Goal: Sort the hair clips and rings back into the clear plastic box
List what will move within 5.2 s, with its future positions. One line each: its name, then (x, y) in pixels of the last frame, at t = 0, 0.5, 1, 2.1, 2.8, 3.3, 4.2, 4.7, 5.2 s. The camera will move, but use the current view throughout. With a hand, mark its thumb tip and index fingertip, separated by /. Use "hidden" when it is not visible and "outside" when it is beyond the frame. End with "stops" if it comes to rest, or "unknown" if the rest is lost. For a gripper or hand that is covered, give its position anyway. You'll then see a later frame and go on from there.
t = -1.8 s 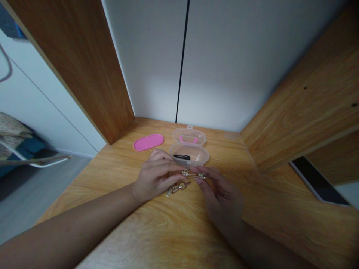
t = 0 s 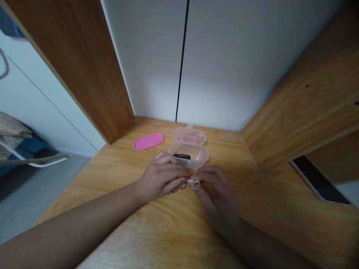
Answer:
gold alligator hair clip: (190, 182) (190, 181) (191, 182) (187, 181) (190, 177) (190, 178) (201, 210) (195, 191) (196, 190)
gold alligator hair clip: (195, 183) (194, 182) (197, 184) (190, 181) (193, 177) (193, 178) (207, 208) (201, 188) (200, 190)
left hand: (187, 180)/(191, 175) (184, 177)/(189, 175) (186, 181)/(190, 176) (192, 195)/(190, 174) (183, 189)/(188, 182) (184, 190)/(193, 184) (184, 199)/(199, 195) (181, 189)/(191, 188) (181, 188)/(189, 188)
right hand: (195, 184)/(193, 181) (193, 184)/(191, 177) (194, 183)/(191, 178) (197, 177)/(195, 174) (201, 173)/(198, 170) (199, 174)/(196, 170) (236, 189)/(207, 170) (217, 224)/(198, 185) (199, 196)/(192, 185)

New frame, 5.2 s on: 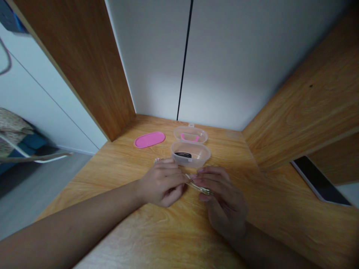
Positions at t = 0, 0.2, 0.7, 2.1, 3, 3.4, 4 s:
gold alligator hair clip: (197, 188) (198, 187) (196, 190) (189, 170) (189, 175) (190, 169) (193, 176)
gold alligator hair clip: (201, 188) (202, 187) (201, 191) (200, 167) (198, 168) (202, 171) (199, 174)
left hand: (183, 185)/(190, 186) (181, 183)/(192, 182) (190, 188)/(187, 187) (183, 174)/(183, 181) (186, 176)/(195, 174) (187, 174)/(193, 172) (189, 181)/(190, 180)
right hand: (201, 193)/(194, 183) (201, 194)/(196, 183) (193, 194)/(190, 180) (199, 173)/(192, 166) (202, 174)/(198, 167) (197, 176)/(196, 174) (194, 182)/(193, 173)

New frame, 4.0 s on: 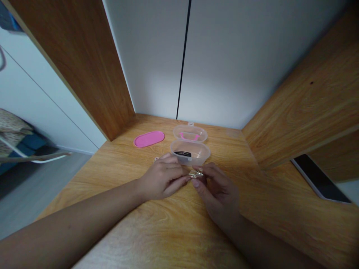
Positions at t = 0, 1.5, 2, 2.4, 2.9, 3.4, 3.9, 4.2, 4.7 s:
gold alligator hair clip: (193, 175) (183, 154) stops
gold openwork hair clip: hidden (170, 182) (170, 182) (170, 182) (170, 182) (169, 185) (177, 182) (176, 169) (182, 177)
rose-gold chain-link hair clip: (181, 183) (181, 183) (181, 183) (181, 183) (181, 183) (180, 183) (198, 172) (198, 174) (199, 171)
left hand: (188, 180)/(190, 179) (174, 153)/(179, 146) unknown
right hand: (194, 181)/(192, 172) (196, 173)/(195, 156) (200, 175)/(198, 160) (202, 178)/(198, 171) (187, 187)/(180, 182) (187, 182)/(185, 186) (197, 178)/(194, 166) (196, 179)/(195, 169) (198, 174)/(201, 168)

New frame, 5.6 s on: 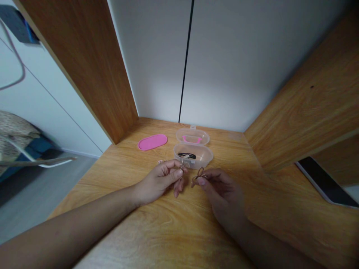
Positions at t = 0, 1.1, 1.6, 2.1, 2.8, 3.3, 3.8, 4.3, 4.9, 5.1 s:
gold openwork hair clip: (183, 166) (185, 171) (185, 173) (187, 173) (185, 171) (187, 174) (188, 179) (190, 180) (197, 166) (204, 158)
rose-gold chain-link hair clip: (198, 176) (198, 174) (195, 177) (193, 176) (198, 174) (192, 176) (192, 180) (194, 180) (202, 168) (208, 160)
left hand: (183, 171)/(185, 175) (189, 182)/(184, 177) (189, 187)/(186, 181) (191, 189)/(187, 182) (190, 185)/(186, 180) (190, 190)/(190, 183) (192, 196)/(191, 195) (190, 192)/(190, 179) (180, 176)/(185, 160) (177, 173)/(182, 155)
right hand: (199, 179)/(201, 181) (200, 177)/(203, 164) (197, 183)/(199, 171) (196, 185)/(196, 172) (201, 177)/(201, 168) (195, 184)/(194, 171) (195, 180)/(192, 170) (200, 180)/(199, 180) (204, 172)/(203, 173) (210, 165)/(211, 166)

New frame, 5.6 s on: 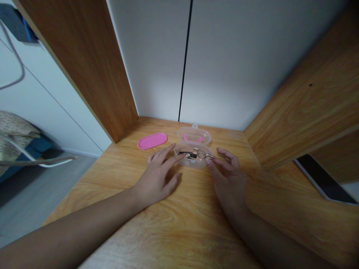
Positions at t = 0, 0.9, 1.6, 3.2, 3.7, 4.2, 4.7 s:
gold openwork hair clip: (202, 154) (196, 159) stops
left hand: (177, 174)/(184, 156) (177, 174)/(185, 156) (160, 164)/(161, 161) (163, 168)/(171, 162) (165, 169)/(173, 161) (166, 164)/(172, 162) (164, 158)/(167, 157)
right hand: (208, 159)/(207, 160) (207, 159)/(207, 151) (209, 160)/(212, 152) unknown

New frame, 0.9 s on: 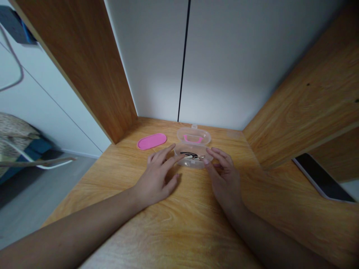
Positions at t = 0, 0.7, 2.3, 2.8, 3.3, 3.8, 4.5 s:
left hand: (177, 174)/(184, 156) (160, 165)/(161, 161) (162, 169)/(170, 162) (165, 169)/(172, 162) (165, 165)/(172, 162) (163, 158)/(166, 157) (172, 170)/(177, 167)

